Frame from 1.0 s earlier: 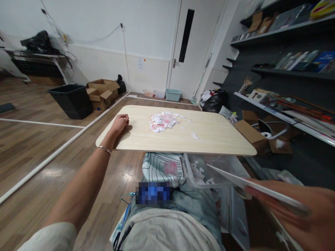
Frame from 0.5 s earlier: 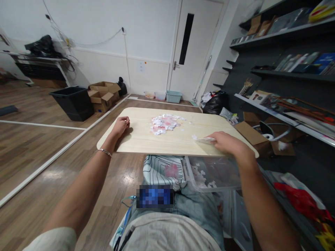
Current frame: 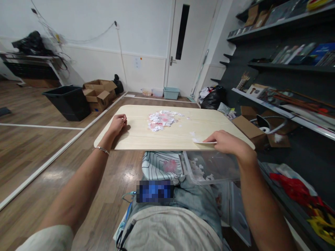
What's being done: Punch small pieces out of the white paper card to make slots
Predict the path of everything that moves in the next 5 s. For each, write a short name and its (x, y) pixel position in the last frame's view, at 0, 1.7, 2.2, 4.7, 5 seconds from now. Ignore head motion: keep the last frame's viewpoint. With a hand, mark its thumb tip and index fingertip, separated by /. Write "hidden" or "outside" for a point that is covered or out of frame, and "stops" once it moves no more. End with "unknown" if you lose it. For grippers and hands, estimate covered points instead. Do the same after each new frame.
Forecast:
white slotted card: (205, 142) (206, 138) (206, 139) (226, 151) (233, 154)
left hand: (126, 123)/(124, 121) (127, 115)/(118, 116) (129, 117)/(122, 115) (133, 128)/(133, 123) (134, 128)/(133, 124)
right hand: (216, 148)/(202, 145) (211, 140)/(207, 141) (212, 140)/(205, 139) (238, 156)/(232, 154) (246, 157)/(240, 148)

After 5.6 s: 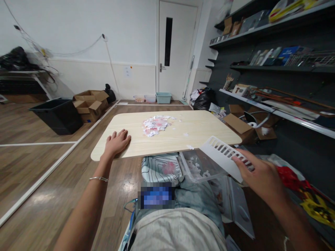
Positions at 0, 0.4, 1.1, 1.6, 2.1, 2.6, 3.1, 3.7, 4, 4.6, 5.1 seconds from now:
white slotted card: (226, 156) (227, 162) (222, 158) (222, 159) (216, 138) (204, 140) (205, 144) (211, 150) (218, 155) stops
right hand: (234, 156)/(229, 151) (237, 154)/(244, 150) (232, 150)/(227, 146) (232, 151)/(227, 147) (218, 140)/(220, 135) (209, 140)/(211, 134) (215, 143)/(212, 142) (222, 147)/(218, 144) (229, 151)/(226, 147) (234, 152)/(229, 148) (232, 152)/(227, 150)

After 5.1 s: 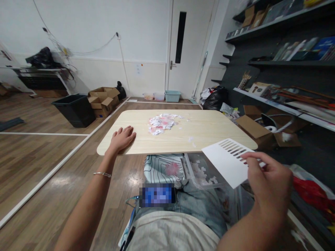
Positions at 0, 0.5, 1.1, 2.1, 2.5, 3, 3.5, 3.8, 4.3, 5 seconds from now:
white slotted card: (230, 161) (219, 153) hidden (210, 150) (231, 165) (209, 146) (218, 153) stops
right hand: (246, 160)/(239, 156) (234, 153)/(228, 151) unknown

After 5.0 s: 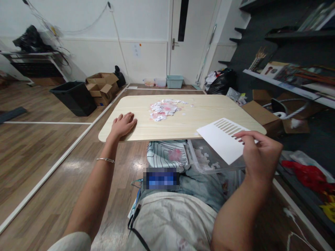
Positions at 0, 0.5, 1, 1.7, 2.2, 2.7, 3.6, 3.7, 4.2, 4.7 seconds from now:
white slotted card: (224, 139) (225, 139) (225, 139) (231, 146) (224, 135) (224, 138) (225, 136) (223, 135) (218, 132) (215, 132)
right hand: (241, 139)/(232, 135) (242, 139)/(234, 135) (243, 138)/(233, 136) (249, 142)/(240, 139) (240, 136)/(233, 132) (242, 137)/(233, 134) (240, 136)/(231, 132) (238, 135)/(231, 132) (233, 132)/(227, 130) (228, 132)/(223, 130)

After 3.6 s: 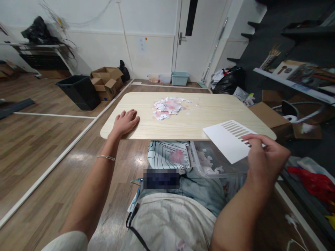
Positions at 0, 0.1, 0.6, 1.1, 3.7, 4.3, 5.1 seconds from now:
white slotted card: (231, 139) (229, 138) (224, 134) (220, 134) (216, 133) (223, 127) (215, 131)
left hand: (138, 116)/(138, 112) (138, 116)/(138, 111) (137, 117)/(136, 112) (137, 116)/(137, 113) (154, 141)/(153, 141) (152, 141)/(153, 142) unknown
right hand: (247, 140)/(238, 136) (246, 140)/(238, 135) (240, 135)/(234, 132) (235, 135)/(229, 133) (230, 135)/(224, 135) (232, 138)/(229, 135) (225, 140)/(222, 137)

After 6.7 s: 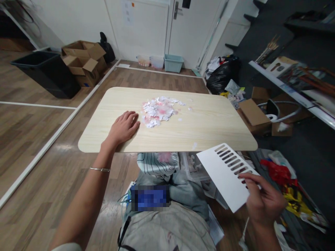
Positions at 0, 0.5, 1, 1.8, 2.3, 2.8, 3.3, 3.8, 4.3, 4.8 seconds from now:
white slotted card: (228, 174) (226, 172) (222, 164) (219, 165) (230, 171) (200, 156) (214, 151) (232, 156) (211, 141) (215, 150)
right hand: (245, 176)/(239, 175) (244, 175)/(238, 173) (239, 170)/(232, 168) (235, 171)/(229, 169) (243, 176)/(238, 173) (214, 162)/(208, 160) (220, 157)/(232, 147) (241, 164)/(248, 163) (216, 148)/(219, 145) (223, 156)/(223, 154)

